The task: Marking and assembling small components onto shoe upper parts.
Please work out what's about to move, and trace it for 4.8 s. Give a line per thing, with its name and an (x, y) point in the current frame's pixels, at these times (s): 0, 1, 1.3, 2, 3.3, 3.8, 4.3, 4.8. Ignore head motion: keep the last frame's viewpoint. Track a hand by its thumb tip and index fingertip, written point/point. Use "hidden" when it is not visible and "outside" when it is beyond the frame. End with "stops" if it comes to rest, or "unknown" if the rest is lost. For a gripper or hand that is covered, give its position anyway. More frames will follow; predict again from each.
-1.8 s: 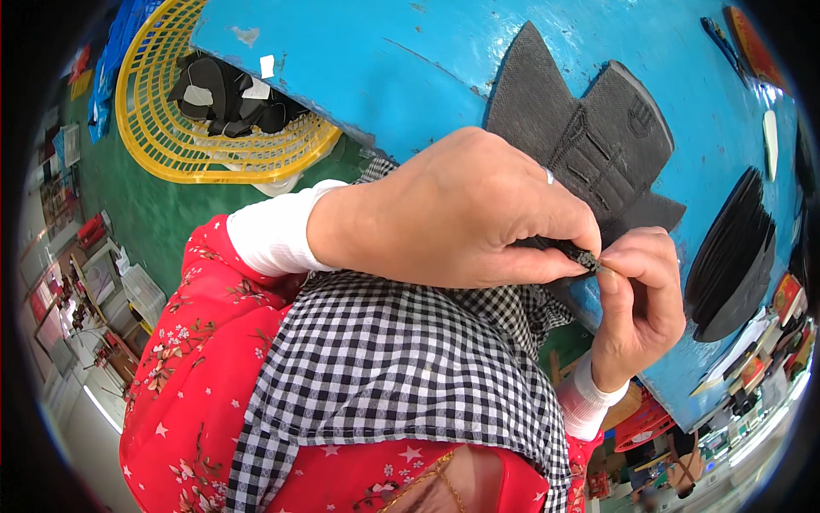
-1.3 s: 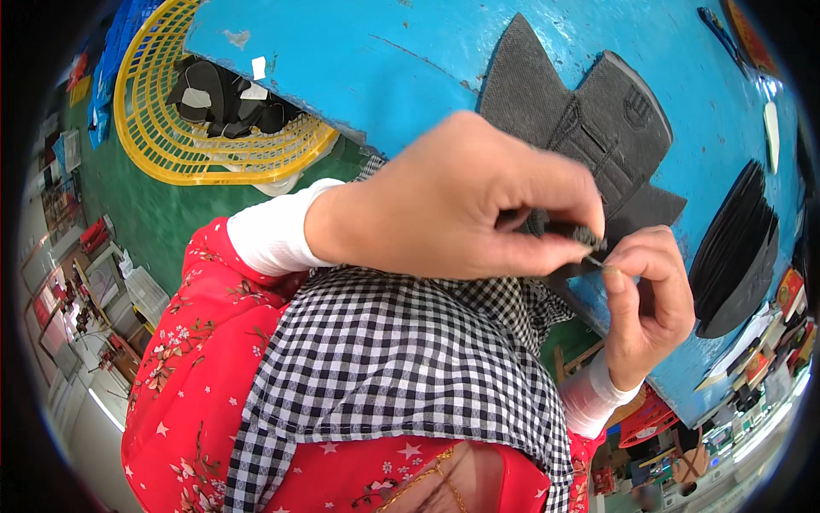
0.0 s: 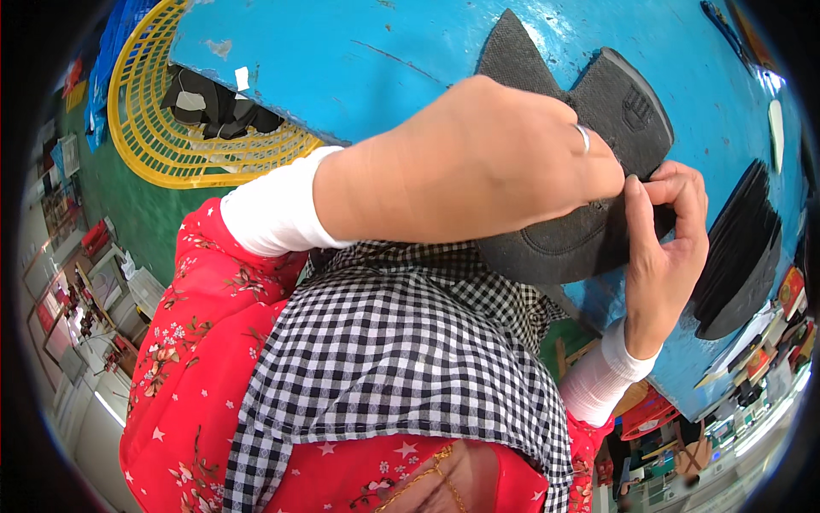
bundle of thin black strips: (597, 204) (566, 247) (557, 178) hidden (569, 255) (561, 233) (552, 212) (543, 190)
thin black strip: (614, 161) (595, 128) stops
thin black strip: hidden hidden (607, 190) (591, 166) (587, 145) stops
left hand: (563, 181)/(572, 174) (532, 257)/(555, 249) (535, 180)/(558, 156) (515, 177)/(546, 172) (542, 261)/(563, 253) (542, 211)/(563, 205) (551, 211)/(548, 204) (526, 183)/(553, 181)
right hand: (632, 186)/(648, 198) (583, 262)/(599, 257) (623, 206)/(631, 208) (603, 183)/(613, 178) (584, 270)/(598, 266) (624, 209)/(631, 211) (624, 205)/(638, 207) (678, 224)/(688, 232)

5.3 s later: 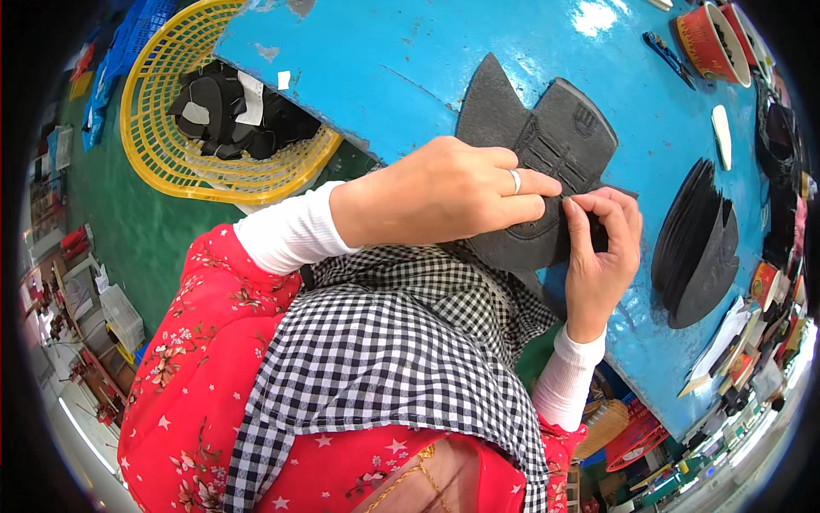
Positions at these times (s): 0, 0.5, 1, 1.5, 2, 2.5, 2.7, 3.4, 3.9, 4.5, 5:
bundle of thin black strips: (524, 205) (526, 211) (447, 134) (438, 120) (455, 134) (476, 166) (527, 252) (553, 225) (554, 217) (556, 208) (544, 265)
black embossed shoe upper: (709, 267) (709, 267) (709, 264) (756, 296) (567, 186) (562, 171) stops
thin black strip: hidden hidden hidden hidden hidden hidden (556, 270) (588, 195) (579, 204) (586, 204) (559, 188)
left hand: (502, 205)/(520, 199) (508, 203)/(526, 201) (455, 141)/(465, 133) (445, 130)/(449, 126) (459, 147)/(463, 138) (475, 183)/(480, 170) (508, 268)/(520, 251) (524, 211)/(551, 207) (523, 217)/(542, 211) (529, 198)/(552, 192) (516, 265)/(538, 251)
right hand: (570, 205)/(580, 203) (635, 233)/(639, 225) (710, 281)/(728, 280) (746, 323)/(754, 309) (606, 236)/(627, 206) (628, 255)/(637, 257) (565, 277)/(581, 264) (602, 209)/(609, 210) (592, 217)/(599, 215) (598, 212)/(614, 213) (545, 271)/(567, 256)

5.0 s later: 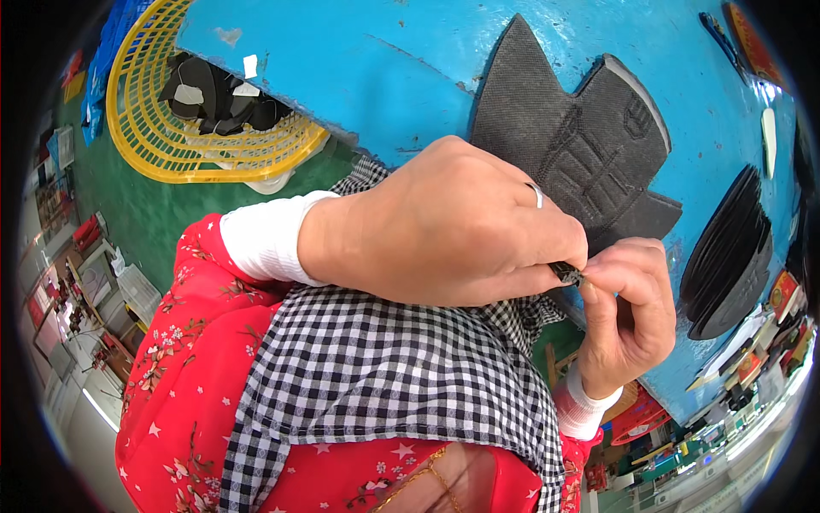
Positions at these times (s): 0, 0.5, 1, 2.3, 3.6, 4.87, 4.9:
bundle of thin black strips: (565, 272) (571, 255) (571, 177) (553, 133) (570, 237) (559, 252) (556, 261)
left hand: (532, 268)/(559, 256) (535, 250)/(562, 239) (550, 200)/(570, 180) (538, 150)/(564, 139) (535, 213)/(560, 214) (534, 252)/(559, 244) (530, 269)/(553, 259)
right hand: (565, 274)/(592, 264) (574, 265)/(593, 253) (609, 230)/(622, 227) (673, 207)/(685, 205) (633, 215)/(639, 218) (601, 259)/(619, 249) (579, 277)/(600, 264)

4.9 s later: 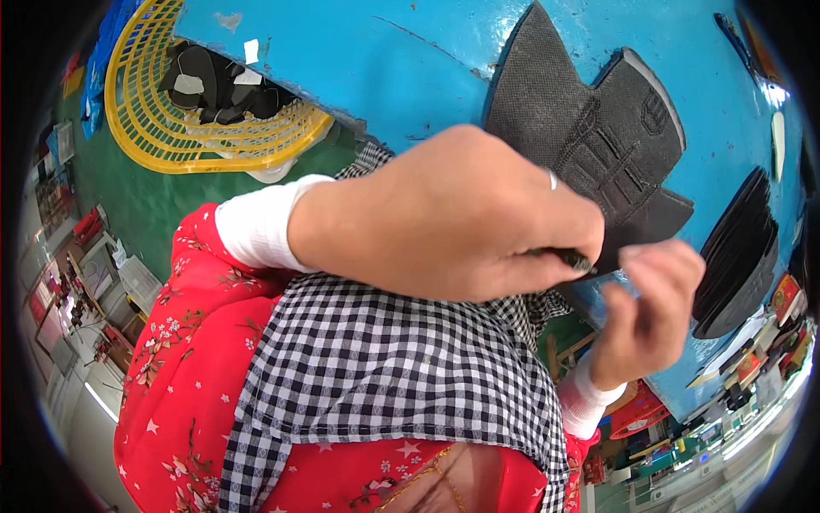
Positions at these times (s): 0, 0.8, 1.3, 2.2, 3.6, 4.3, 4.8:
bundle of thin black strips: (573, 259) (565, 209) (561, 227) (553, 258) (604, 289) (568, 285) (571, 265)
left hand: (545, 266)/(570, 257) (527, 194)/(556, 185) (540, 187)/(564, 177) (613, 191)/(652, 195) (552, 325)/(620, 282) (553, 315)/(575, 284) (556, 301)/(572, 285)
right hand: (593, 274)/(615, 263) (621, 178)/(631, 181) (614, 180)/(629, 182) (531, 275)/(587, 248) (587, 310)/(612, 284) (584, 296)/(595, 291) (593, 291)/(601, 286)

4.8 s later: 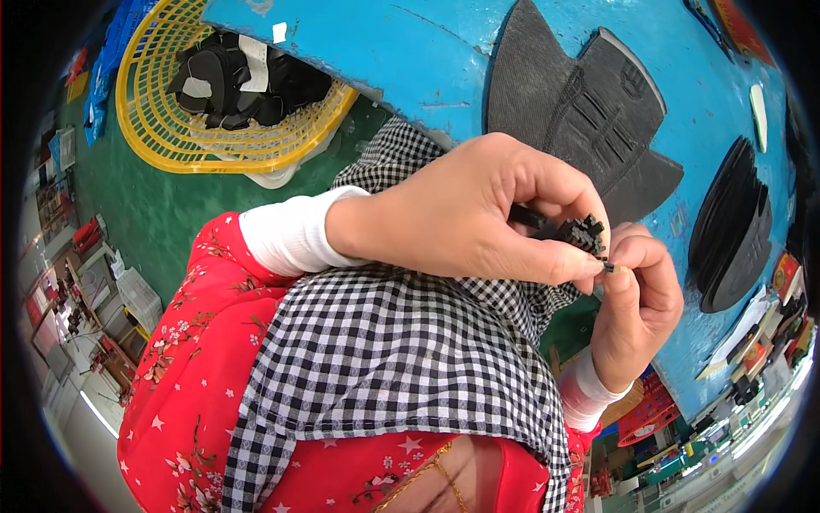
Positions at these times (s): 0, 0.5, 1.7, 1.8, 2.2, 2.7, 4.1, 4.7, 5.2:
bundle of thin black strips: (579, 233) (573, 241) (557, 245) (555, 238) (557, 245) (550, 250) (561, 260) (583, 226) (582, 226)
left hand: (567, 269)/(582, 255) (568, 281)/(576, 276) (561, 282)/(562, 284) (564, 274)/(567, 278) (565, 277)/(571, 280) (555, 274)/(562, 274) (538, 269)/(569, 251) (552, 204)/(576, 190) (543, 195)/(568, 188)
right hand: (602, 260)/(609, 255) (602, 274)/(606, 262) (595, 270)/(581, 263) (615, 264)/(604, 261) (593, 324)/(593, 329) (604, 324)/(604, 326) (585, 269)/(597, 261) (617, 201)/(629, 196) (619, 200)/(636, 204)

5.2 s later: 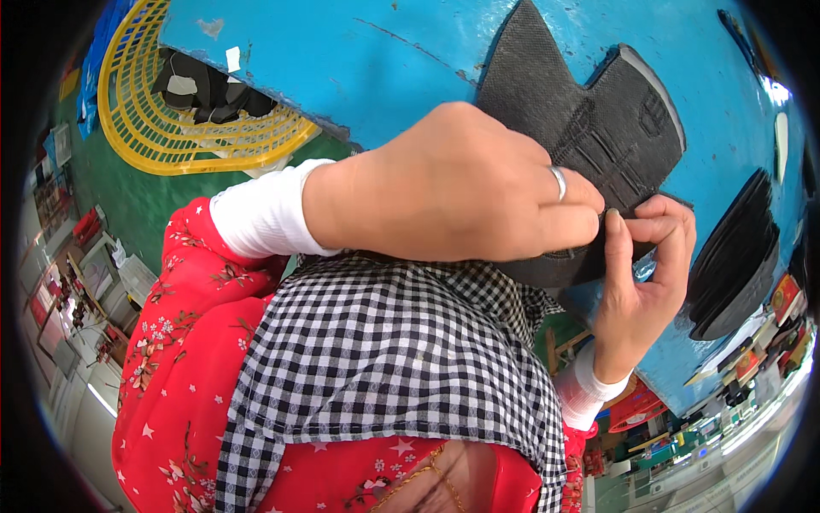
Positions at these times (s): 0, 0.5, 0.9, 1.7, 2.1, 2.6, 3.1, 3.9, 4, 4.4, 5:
bundle of thin black strips: (564, 254) (548, 234) (533, 217) (528, 194) (517, 197) (513, 199) (495, 152) (431, 71) (425, 57) (448, 57) (554, 283)
black embossed shoe upper: (748, 290) (748, 290) (748, 290) (748, 290) (748, 290) (748, 290) (748, 290) (762, 303) (756, 288) (599, 161) (593, 154)
left hand: (525, 217)/(552, 212) (497, 267)/(531, 248) (504, 203)/(528, 190) (497, 196)/(531, 179) (482, 194)/(520, 177) (479, 190)/(513, 177) (509, 149)/(535, 148) (457, 71)/(473, 63) (448, 62)/(459, 55) (470, 58)/(477, 53) (526, 346)/(586, 270)
right hand: (612, 220)/(630, 227) (560, 277)/(578, 273) (599, 198)/(613, 194) (649, 221)/(674, 229) (617, 233)/(634, 230) (626, 199)/(636, 213) (718, 284)/(725, 276) (742, 349)/(758, 339) (717, 321)/(735, 297) (640, 231)/(662, 196) (576, 302)/(603, 289)

